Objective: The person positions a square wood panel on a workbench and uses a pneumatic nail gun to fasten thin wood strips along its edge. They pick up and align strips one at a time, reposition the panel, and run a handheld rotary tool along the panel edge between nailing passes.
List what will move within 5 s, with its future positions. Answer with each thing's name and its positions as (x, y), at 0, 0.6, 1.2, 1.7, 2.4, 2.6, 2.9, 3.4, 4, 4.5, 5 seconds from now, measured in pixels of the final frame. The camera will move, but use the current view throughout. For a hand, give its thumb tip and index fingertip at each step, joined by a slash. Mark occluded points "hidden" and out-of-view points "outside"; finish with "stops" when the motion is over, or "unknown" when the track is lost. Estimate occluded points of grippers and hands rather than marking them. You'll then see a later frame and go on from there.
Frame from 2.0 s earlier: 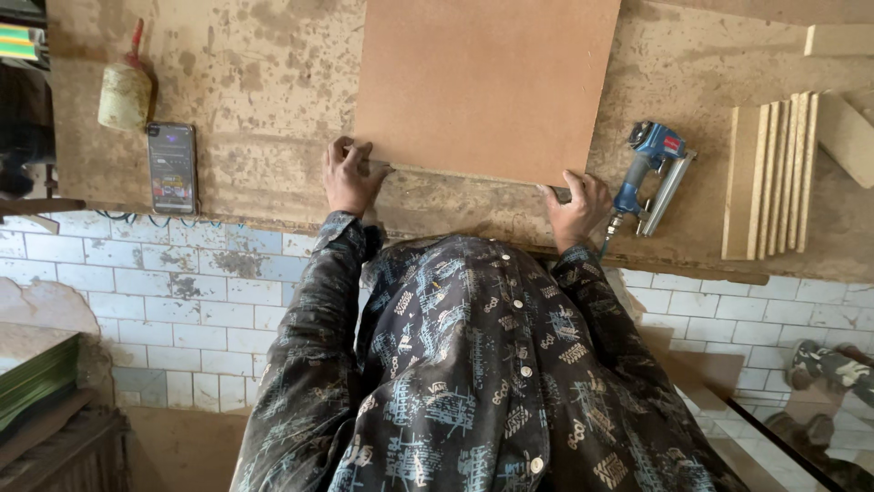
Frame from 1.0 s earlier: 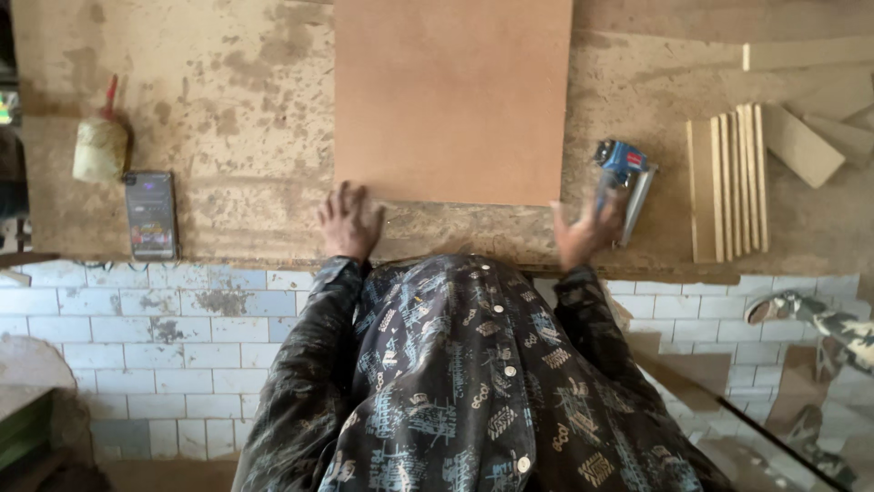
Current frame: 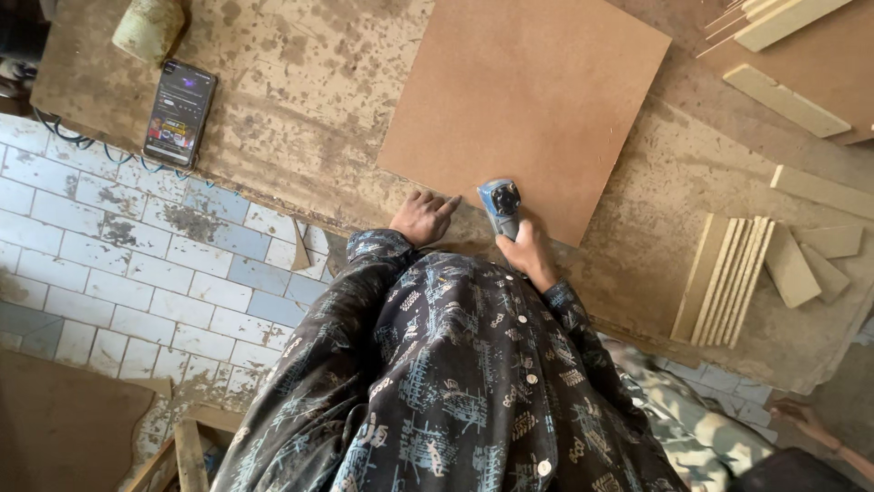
square brown wood panel: (522, 98) (522, 98) (519, 100) (481, 114) (547, 93) (547, 93) (547, 93) (547, 93) (534, 122) (530, 124) (536, 119)
blue pneumatic nail gun: (501, 208) (538, 219) (649, 262) stops
thin pale wood strip: (752, 284) (752, 284) (752, 284) (752, 284) (763, 269) (684, 232) (493, 208) (482, 205) (484, 216) (479, 217) hidden
left hand: (448, 213)/(461, 193) (446, 214)/(458, 195) (401, 108)/(388, 111) (435, 230)/(443, 238) (524, 212)/(521, 218) (500, 209)/(499, 213) (437, 195)/(440, 194) (408, 170)/(396, 162) (413, 159)/(394, 147) (413, 192)/(382, 148) (419, 189)/(381, 150)
right hand: (497, 232)/(514, 230) (529, 237)/(548, 226) (538, 230)/(578, 225) (708, 265)/(735, 259) (717, 300)/(721, 288) (647, 285)/(649, 274) (525, 252)/(530, 240) (523, 232)/(572, 206) (547, 241)/(576, 226) (540, 245)/(564, 234) (542, 237)/(568, 233)

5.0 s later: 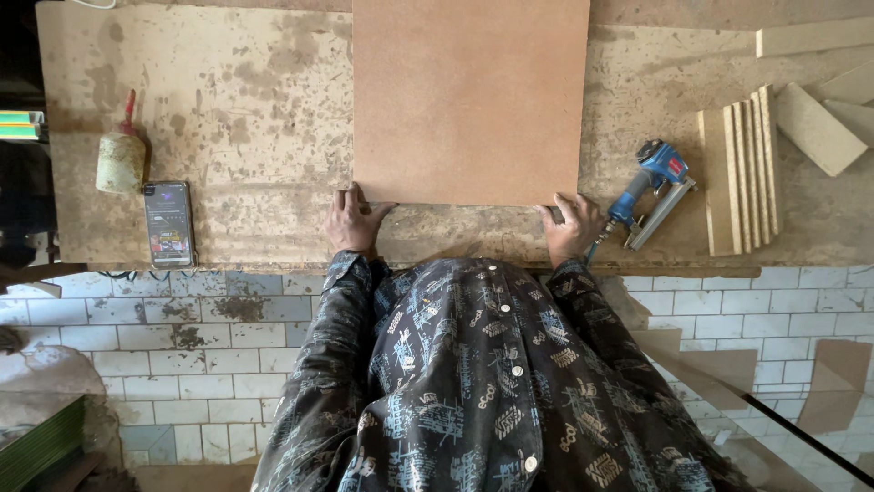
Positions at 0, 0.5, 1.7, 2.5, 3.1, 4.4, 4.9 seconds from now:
blue pneumatic nail gun: (651, 187) (658, 175) (517, 205) (522, 184) (519, 212) (346, 379) (295, 406)
left hand: (399, 205)/(352, 184) (440, 230)/(421, 188) (458, 230)/(456, 202) (472, 168)/(490, 176) (491, 189)/(516, 209) outside outside
right hand: (534, 203)/(556, 190) (612, 192)/(673, 170) (516, 235)/(524, 232) (518, 212)/(517, 206) (520, 233)/(518, 228) (334, 372)/(330, 373) (272, 417)/(253, 423)

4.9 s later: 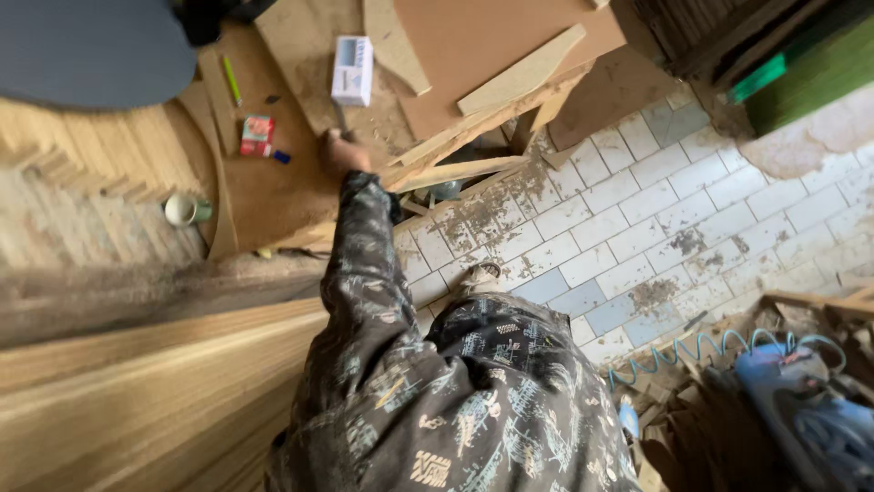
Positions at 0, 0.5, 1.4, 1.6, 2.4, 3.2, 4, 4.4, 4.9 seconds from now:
small strip of metal nails: (339, 120) (510, 163) hidden hidden hidden hidden hidden hidden hidden
left hand: (350, 130)/(327, 130) (516, 169)/(516, 164) outside outside outside outside outside outside outside
right hand: (639, 402)/(654, 390) outside outside outside outside outside outside outside outside

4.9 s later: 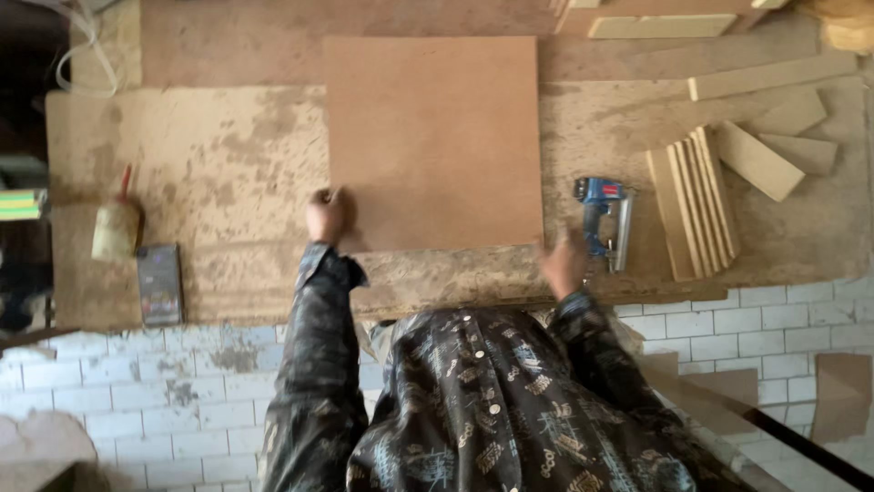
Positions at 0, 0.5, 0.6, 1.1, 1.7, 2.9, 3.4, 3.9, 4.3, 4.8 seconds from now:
square brown wood panel: (434, 142) (418, 203) (419, 192) (412, 138) (435, 145) (435, 145) (421, 133) (434, 160) (445, 154) (444, 157)
thin pale wood strip: (718, 194) (718, 194) (718, 194) (715, 181) (459, 259) (430, 258) (430, 262) hidden hidden hidden
left hand: (345, 181)/(338, 188) (355, 291)/(365, 303) (355, 281)/(366, 298) (439, 240)/(449, 249) (401, 269)/(406, 269) (358, 247)/(347, 249) (362, 265)/(337, 237) (368, 256)/(345, 240) (378, 237)/(355, 223) (377, 240)/(357, 227)
right hand: (530, 240)/(563, 219) (577, 191)/(598, 167) (656, 188)/(692, 176) (701, 209)/(715, 219) (505, 274)/(514, 244) (492, 246)/(510, 224) (484, 273)/(517, 229) (499, 252)/(520, 231) (512, 237)/(531, 212) (508, 236)/(533, 213)

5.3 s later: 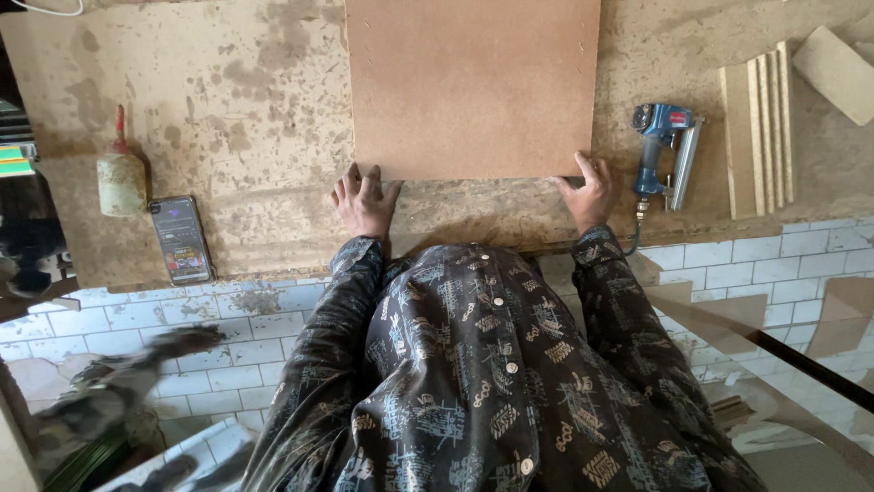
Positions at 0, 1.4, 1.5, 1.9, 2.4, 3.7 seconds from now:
square brown wood panel: (472, 77) (475, 54) stops
blue pneumatic nail gun: (664, 148) (667, 133) (667, 132) (531, 171) (518, 169) (647, 135)
left hand: (401, 178)/(377, 163) (448, 191)/(436, 151) (461, 194)/(454, 155) (460, 194)/(454, 161) (463, 191)/(457, 160) (361, 144)/(352, 123)
right hand: (543, 169)/(577, 139) (633, 159)/(688, 125) (635, 154)/(691, 122) (523, 195)/(531, 184) (511, 193)/(531, 184) (500, 131)/(478, 126)

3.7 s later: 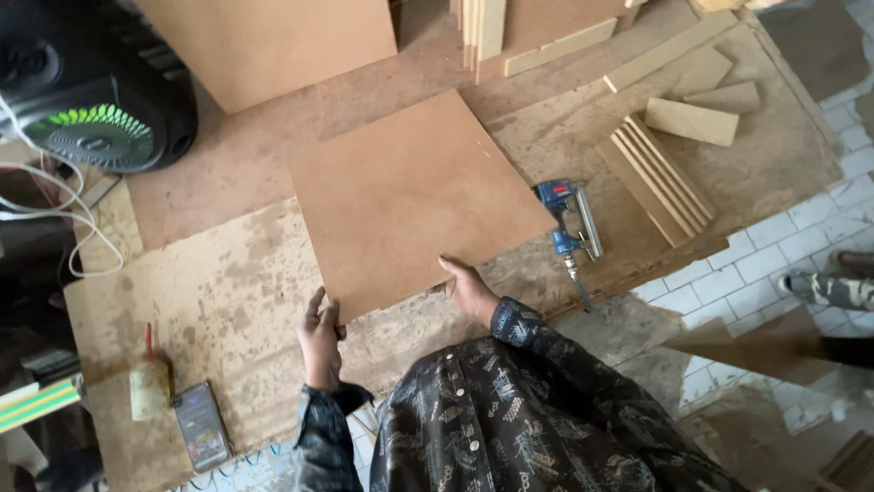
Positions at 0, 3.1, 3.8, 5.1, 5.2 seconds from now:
square brown wood panel: (410, 202) (559, 8) hidden hidden hidden
thin pale wood strip: hidden (641, 156) (446, 289) (436, 300) (439, 302)
square brown wood panel: (280, 34) (330, 29) (384, 206) (408, 220) (408, 223)
left hand: (336, 299)/(328, 284) (244, 69)/(257, 61) (415, 272)/(413, 250) (374, 321)/(352, 312) (374, 321)/(353, 315)
right hand: (440, 253)/(425, 255) (660, 200)/(659, 204) (475, 299)/(468, 264) (497, 279)/(507, 249) (498, 279)/(505, 252)

